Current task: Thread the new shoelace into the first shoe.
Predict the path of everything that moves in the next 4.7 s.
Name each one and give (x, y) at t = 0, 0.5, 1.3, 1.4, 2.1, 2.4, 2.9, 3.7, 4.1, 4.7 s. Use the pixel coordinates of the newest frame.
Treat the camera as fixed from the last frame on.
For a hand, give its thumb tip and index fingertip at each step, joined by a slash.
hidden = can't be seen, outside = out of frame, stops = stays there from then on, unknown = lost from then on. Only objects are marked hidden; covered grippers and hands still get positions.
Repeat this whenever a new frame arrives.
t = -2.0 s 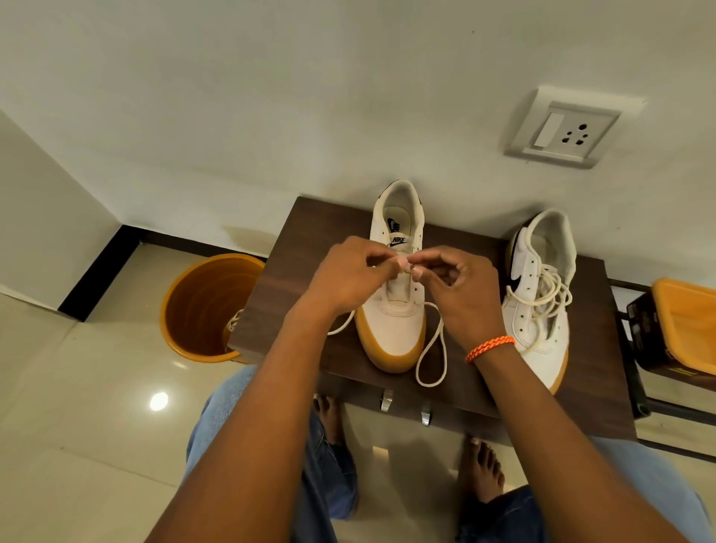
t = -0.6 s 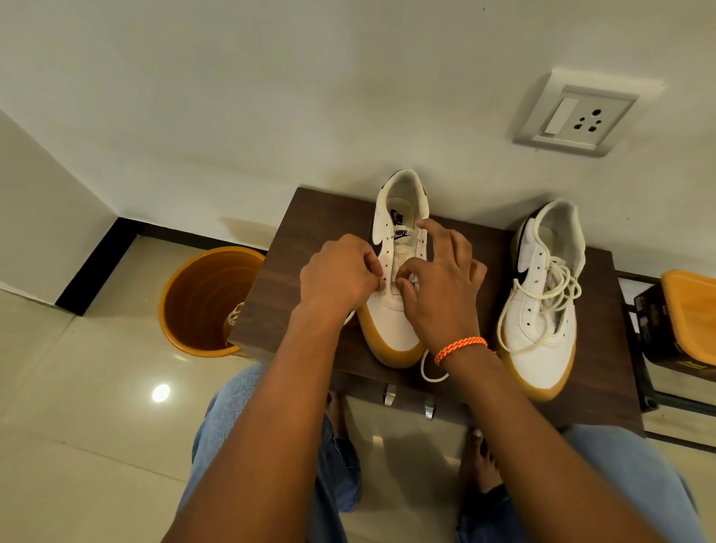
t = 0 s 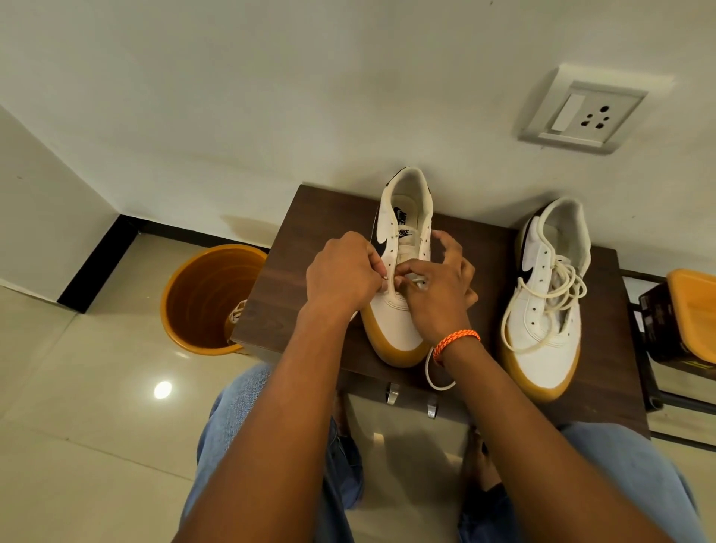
cream shoelace: (403, 284) (404, 280) (406, 276) (400, 274) (403, 273) (386, 258) (400, 270) (366, 230) (358, 247) (428, 253)
left hand: (384, 280)/(383, 278) (379, 262)/(384, 265) (395, 250)/(387, 264) (390, 218)/(390, 234) (392, 252)/(386, 261) (374, 194)/(382, 210) (390, 269)/(380, 264) (361, 196)/(370, 206) (357, 209)/(359, 214) (421, 225)/(416, 266)
right hand: (396, 281)/(392, 270) (399, 281)/(399, 274) (410, 277)/(413, 270) (410, 277)/(414, 269) (410, 274)/(415, 267) (410, 276)/(414, 268) (410, 276)/(413, 269) (403, 283)/(412, 276) (377, 293)/(381, 281) (451, 222)/(441, 231)

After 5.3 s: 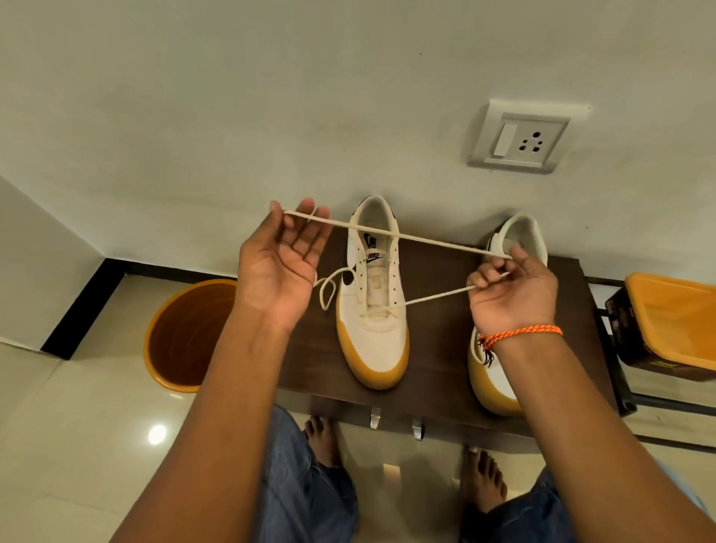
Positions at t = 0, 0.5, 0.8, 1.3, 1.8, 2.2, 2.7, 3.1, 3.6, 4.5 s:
cream shoelace: (398, 236) (377, 319) (393, 322) (394, 322) (390, 320) (393, 322) (392, 322) (390, 321) (397, 315) (399, 307)
left hand: (282, 204)/(292, 221) (346, 234)/(352, 243) (383, 289)/(384, 289) (389, 285)/(391, 285) (382, 280)/(380, 281) (383, 296)/(381, 296) (385, 306)/(388, 303) (385, 305)/(385, 304) (397, 306)/(388, 302) (399, 292)/(390, 297)
right hand: (503, 250)/(510, 265) (414, 312)/(426, 342) (406, 283)/(396, 287) (397, 287)/(397, 287) (403, 279)/(401, 281) (408, 293)/(399, 297) (399, 313)/(402, 303) (399, 307)/(400, 301) (435, 260)/(428, 259) (408, 280)/(412, 275)

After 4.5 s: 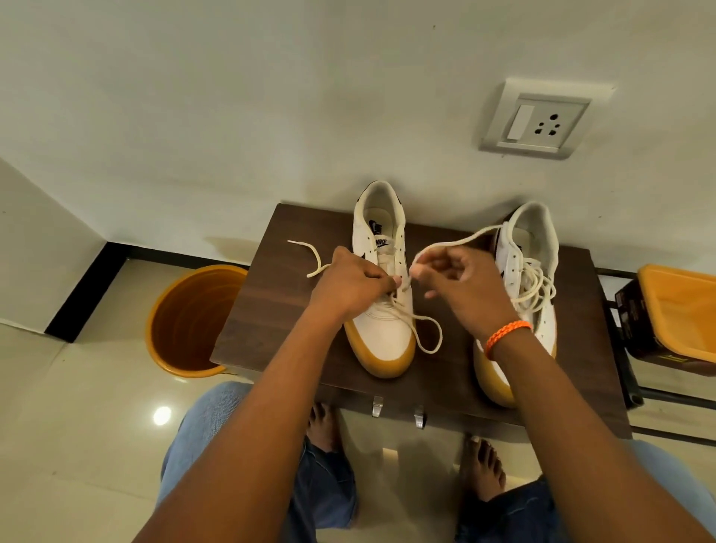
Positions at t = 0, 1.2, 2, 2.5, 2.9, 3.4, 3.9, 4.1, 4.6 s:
cream shoelace: (405, 296) (425, 268) (433, 269) (429, 285) (423, 262) (418, 247) (390, 267) (385, 272) (381, 288)
left hand: (405, 280)/(395, 285) (405, 278)/(396, 286) (410, 278)/(398, 286) (416, 236)/(437, 225) (359, 214)/(383, 208) (356, 223)/(380, 213) (378, 239)/(394, 225) (378, 238)/(391, 222) (363, 262)/(365, 265)
right hand: (415, 268)/(419, 263) (462, 228)/(459, 229) (466, 234)/(461, 238) (449, 233)/(443, 264) (499, 244)/(478, 260) (458, 251)/(437, 243) (401, 253)/(397, 242) (389, 257)/(388, 247) (384, 277)/(386, 274)

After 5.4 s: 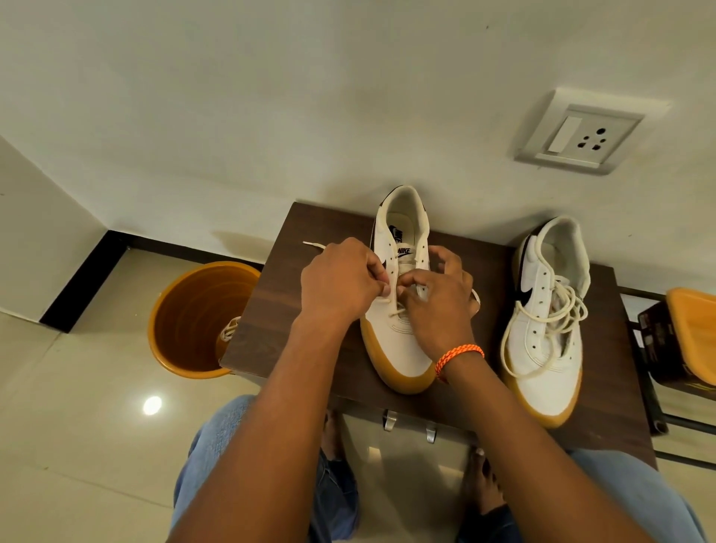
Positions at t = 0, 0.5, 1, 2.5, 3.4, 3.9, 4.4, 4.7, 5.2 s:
cream shoelace: (399, 293) (405, 289) (409, 275) (410, 285) (407, 286) (395, 287) (378, 258) (359, 265) (376, 286)
left hand: (389, 283)/(386, 280) (381, 247)/(385, 248) (395, 280)/(387, 281) (394, 283)/(380, 283) (396, 270)/(384, 261) (389, 250)/(381, 255) (370, 199)/(369, 203) (344, 208)/(344, 215) (380, 233)/(372, 272)
right hand: (398, 290)/(395, 281) (403, 295)/(407, 290) (415, 274)/(416, 275) (412, 285)/(405, 269) (418, 292)/(402, 268) (407, 304)/(399, 275) (402, 302)/(402, 282) (405, 302)/(403, 274) (371, 293)/(381, 296)

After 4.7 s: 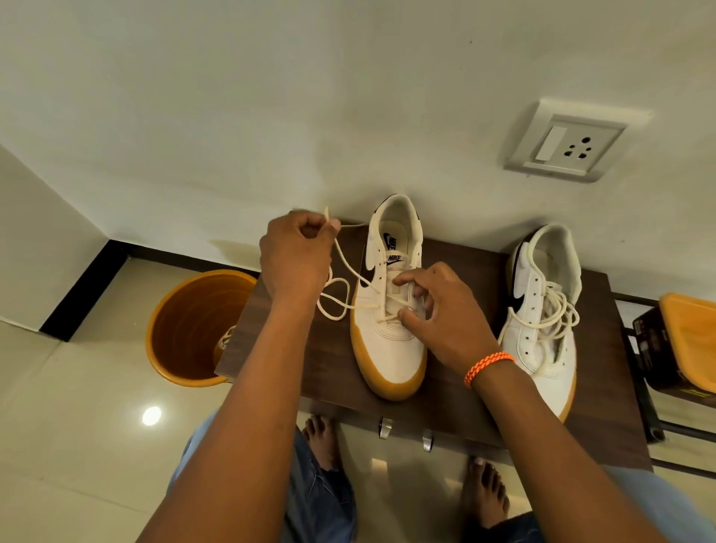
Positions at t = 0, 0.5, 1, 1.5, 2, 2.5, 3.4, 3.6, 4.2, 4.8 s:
cream shoelace: (351, 272) (368, 292) (416, 234) (358, 294) (374, 290) (388, 301) (399, 312) (401, 312) (399, 318) (410, 295)
left hand: (336, 216)/(336, 223) (371, 240)/(365, 278) (362, 196)/(361, 242) (268, 162)/(289, 188) (396, 264)/(399, 259) (408, 269)/(407, 263) (393, 287)/(402, 292) (401, 285)/(406, 292) (407, 293)/(415, 300) (423, 304)/(419, 301)
right hand: (397, 308)/(396, 280) (362, 300)/(373, 303) (491, 245)/(493, 259) (407, 346)/(432, 364) (411, 279)/(401, 268) (424, 269)/(415, 266) (418, 298)/(421, 290) (418, 299)/(423, 291) (421, 296)/(420, 294) (424, 282)/(429, 275)

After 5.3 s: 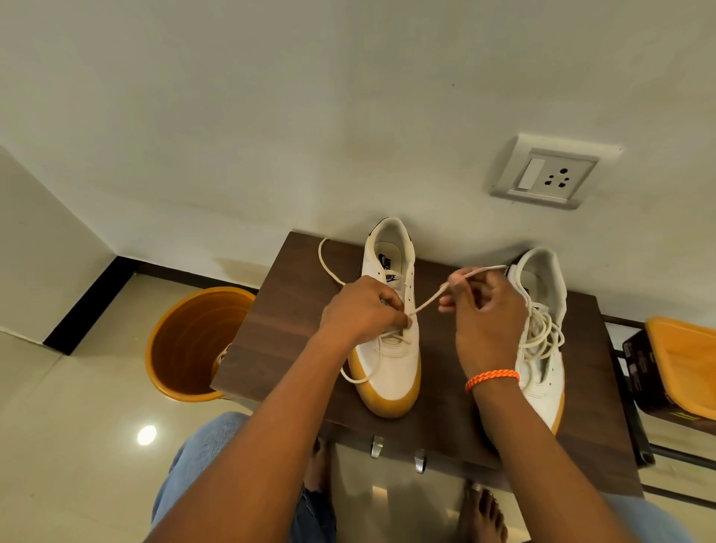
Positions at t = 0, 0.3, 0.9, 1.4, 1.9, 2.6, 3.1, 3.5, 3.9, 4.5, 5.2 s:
cream shoelace: (423, 306) (412, 311) (415, 306) (435, 296) (427, 296) (437, 293) (423, 305) (426, 276) (395, 313) (406, 287) (387, 312)
left hand: (412, 322)/(406, 316) (408, 321)/(403, 319) (413, 320)/(401, 315) (414, 317)/(406, 303) (416, 330)/(410, 305) (416, 331)/(411, 303) (415, 261)/(437, 240) (358, 238)/(381, 233) (394, 257)/(413, 236) (391, 260)/(393, 286) (390, 255)/(379, 284)
right hand: (457, 273)/(456, 276) (413, 307)/(412, 305) (412, 309)/(413, 310) (457, 279)/(454, 279) (432, 295)/(429, 296) (441, 291)/(439, 293) (449, 265)/(437, 254) (496, 281)/(489, 277) (411, 275)/(401, 256) (424, 278)/(411, 271) (387, 278)/(387, 273)

